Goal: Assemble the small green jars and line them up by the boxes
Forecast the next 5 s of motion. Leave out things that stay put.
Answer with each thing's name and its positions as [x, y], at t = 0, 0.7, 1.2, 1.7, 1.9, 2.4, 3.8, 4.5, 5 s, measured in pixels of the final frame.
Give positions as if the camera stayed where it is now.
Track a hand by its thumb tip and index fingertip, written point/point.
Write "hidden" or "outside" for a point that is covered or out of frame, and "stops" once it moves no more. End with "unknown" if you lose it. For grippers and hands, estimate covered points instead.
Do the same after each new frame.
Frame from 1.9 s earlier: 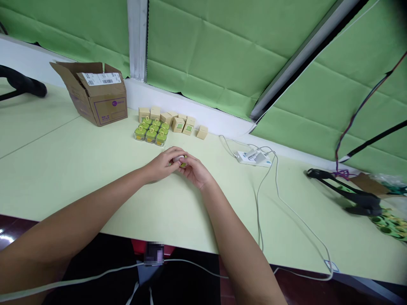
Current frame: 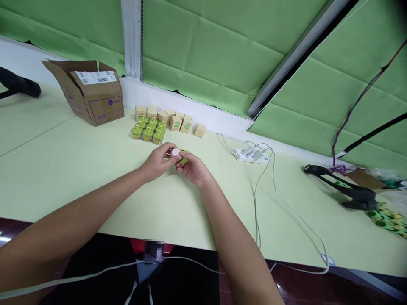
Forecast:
green jar lid: [182, 158] [181, 160] [182, 161] [181, 159] [181, 159] [181, 160] [190, 151] [179, 151] [179, 151]
small pinkish-white insert: [176, 152] [169, 157] [169, 161] [169, 160] [168, 160] [171, 163] [169, 162] hidden hidden
left hand: [179, 157]/[177, 151] [175, 157]/[178, 158] [177, 164]/[180, 163] [176, 161]/[177, 163] [176, 161]/[177, 163] [174, 165]/[177, 165] [177, 163]/[177, 153] [176, 158]/[181, 151] [177, 156]/[180, 152]
right hand: [179, 152]/[177, 152] [180, 155]/[175, 154] [179, 155]/[176, 154] [179, 153]/[177, 152] [179, 153]/[177, 152] [179, 155]/[180, 154] [184, 148]/[186, 147] [185, 147]/[180, 150] [183, 148]/[183, 152]

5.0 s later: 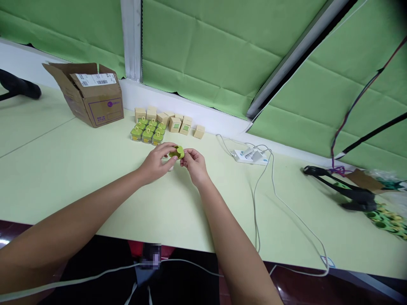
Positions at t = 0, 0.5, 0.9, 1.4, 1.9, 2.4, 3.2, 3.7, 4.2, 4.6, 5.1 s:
green jar lid: [178, 152] [176, 156] [175, 154] [174, 154] [173, 156] [172, 157] [178, 166] stops
left hand: [176, 158]/[179, 154] [174, 157]/[176, 157] [173, 156]/[176, 152] [174, 157]/[177, 152] [174, 157]/[175, 156] [172, 159]/[171, 159] [172, 158]/[172, 157] [174, 157]/[171, 158] [174, 159]/[175, 157] stops
right hand: [182, 150]/[182, 153] [178, 152]/[177, 156] [179, 152]/[178, 154] [179, 152]/[176, 152] [176, 152]/[175, 153] [172, 155]/[174, 154] [181, 163]/[178, 167] [181, 155]/[177, 154] [174, 154]/[174, 158] stops

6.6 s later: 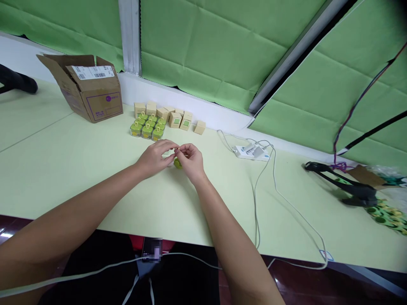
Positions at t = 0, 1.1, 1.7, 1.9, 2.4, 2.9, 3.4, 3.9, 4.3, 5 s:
green jar lid: [178, 164] [178, 164] [178, 164] [178, 164] [179, 162] [184, 154] [178, 150] [168, 143] [167, 144] [167, 155]
tiny yellow loop handle: hidden [191, 159] [191, 159] [191, 159] hidden hidden hidden [189, 159] [187, 150] hidden
left hand: [174, 154]/[179, 148] [163, 145]/[162, 145] [156, 137]/[152, 138] [156, 137]/[152, 140] [157, 140]/[155, 139] [161, 143]/[163, 138] [177, 153]/[180, 142] [171, 149]/[170, 137] [173, 150]/[170, 138] [173, 158]/[171, 155]
right hand: [176, 149]/[180, 150] [195, 154]/[193, 156] [198, 150]/[195, 152] [193, 149]/[192, 152] [182, 156]/[184, 156] [188, 149]/[187, 151] [180, 145]/[179, 145] [192, 159]/[190, 159] [188, 147]/[188, 149] [172, 152]/[170, 154]

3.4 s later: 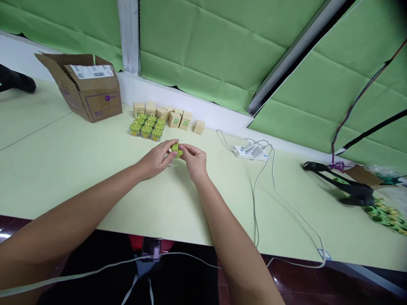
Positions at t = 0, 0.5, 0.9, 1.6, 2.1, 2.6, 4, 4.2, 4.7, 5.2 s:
green jar lid: [177, 150] [167, 143] [166, 144] [167, 155] [166, 156] [167, 157] [169, 160] [168, 159] [171, 154] [172, 150]
tiny yellow loop handle: hidden [188, 159] [187, 150] hidden hidden hidden hidden hidden [175, 153] hidden
left hand: [176, 153]/[179, 141] [170, 148]/[169, 137] [172, 150]/[170, 138] [172, 158]/[171, 155] [171, 158]/[169, 156] [172, 159]/[169, 158] [176, 162]/[171, 160] [174, 162]/[168, 160] [179, 162]/[177, 147] [175, 157]/[175, 146]
right hand: [180, 145]/[179, 145] [191, 159]/[190, 159] [187, 147]/[188, 149] [171, 152]/[169, 154] [173, 158]/[165, 158] [171, 156]/[169, 156] [172, 158]/[177, 158] [171, 157]/[175, 158] [177, 152]/[178, 153] [178, 150]/[179, 151]

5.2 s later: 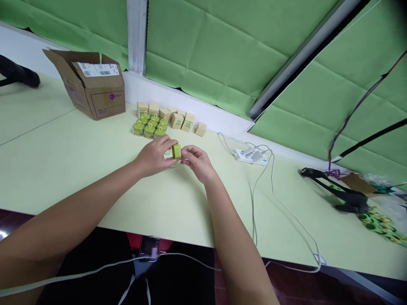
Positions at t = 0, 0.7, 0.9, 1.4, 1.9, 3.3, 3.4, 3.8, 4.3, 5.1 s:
green jar lid: [176, 151] [178, 158] [178, 158] [175, 156] [177, 159] [172, 148] [172, 148] [174, 150] [170, 142] [175, 153]
tiny yellow loop handle: hidden hidden hidden hidden hidden [187, 150] [187, 150] [183, 150] [180, 146] [183, 160]
left hand: [178, 158]/[178, 146] [180, 164]/[180, 157] [181, 165]/[179, 157] [180, 163]/[177, 155] [179, 164]/[177, 158] [176, 156]/[175, 143] [177, 155]/[174, 143] [179, 157]/[175, 147] [174, 139]/[174, 140] [181, 146]/[176, 157]
right hand: [182, 150]/[182, 152] [182, 159]/[181, 160] [184, 160]/[182, 160] [181, 157]/[181, 154] [183, 159]/[182, 154] [186, 150]/[188, 153] [185, 150]/[188, 153] [183, 149]/[184, 151] [182, 147]/[182, 147] [177, 153]/[173, 158]

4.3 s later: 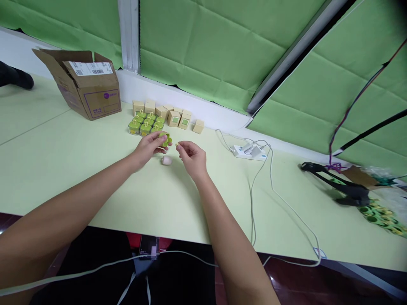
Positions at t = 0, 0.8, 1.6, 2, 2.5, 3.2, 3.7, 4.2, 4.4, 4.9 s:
green jar lid: [165, 140] [171, 151] [170, 154] [169, 153] [170, 155] [170, 156] [171, 157] [169, 155] [163, 142] [160, 141]
tiny yellow loop handle: [176, 144] [180, 158] hidden hidden [177, 151] [177, 151] [178, 152] hidden hidden hidden
left hand: [169, 137]/[170, 137] [176, 143]/[172, 155] [177, 144]/[173, 156] [176, 142]/[174, 156] [178, 145]/[172, 157] [178, 145]/[171, 153] [178, 146]/[172, 154] [176, 144]/[171, 152] [164, 132]/[163, 143] [162, 131]/[159, 139]
right hand: [178, 145]/[179, 145] [173, 151]/[169, 156] [172, 152]/[166, 156] [171, 152]/[166, 154] [172, 152]/[172, 146] [171, 154]/[170, 151] [171, 153]/[169, 151] [169, 152]/[170, 148] [171, 150]/[172, 147] [164, 163]/[169, 159]

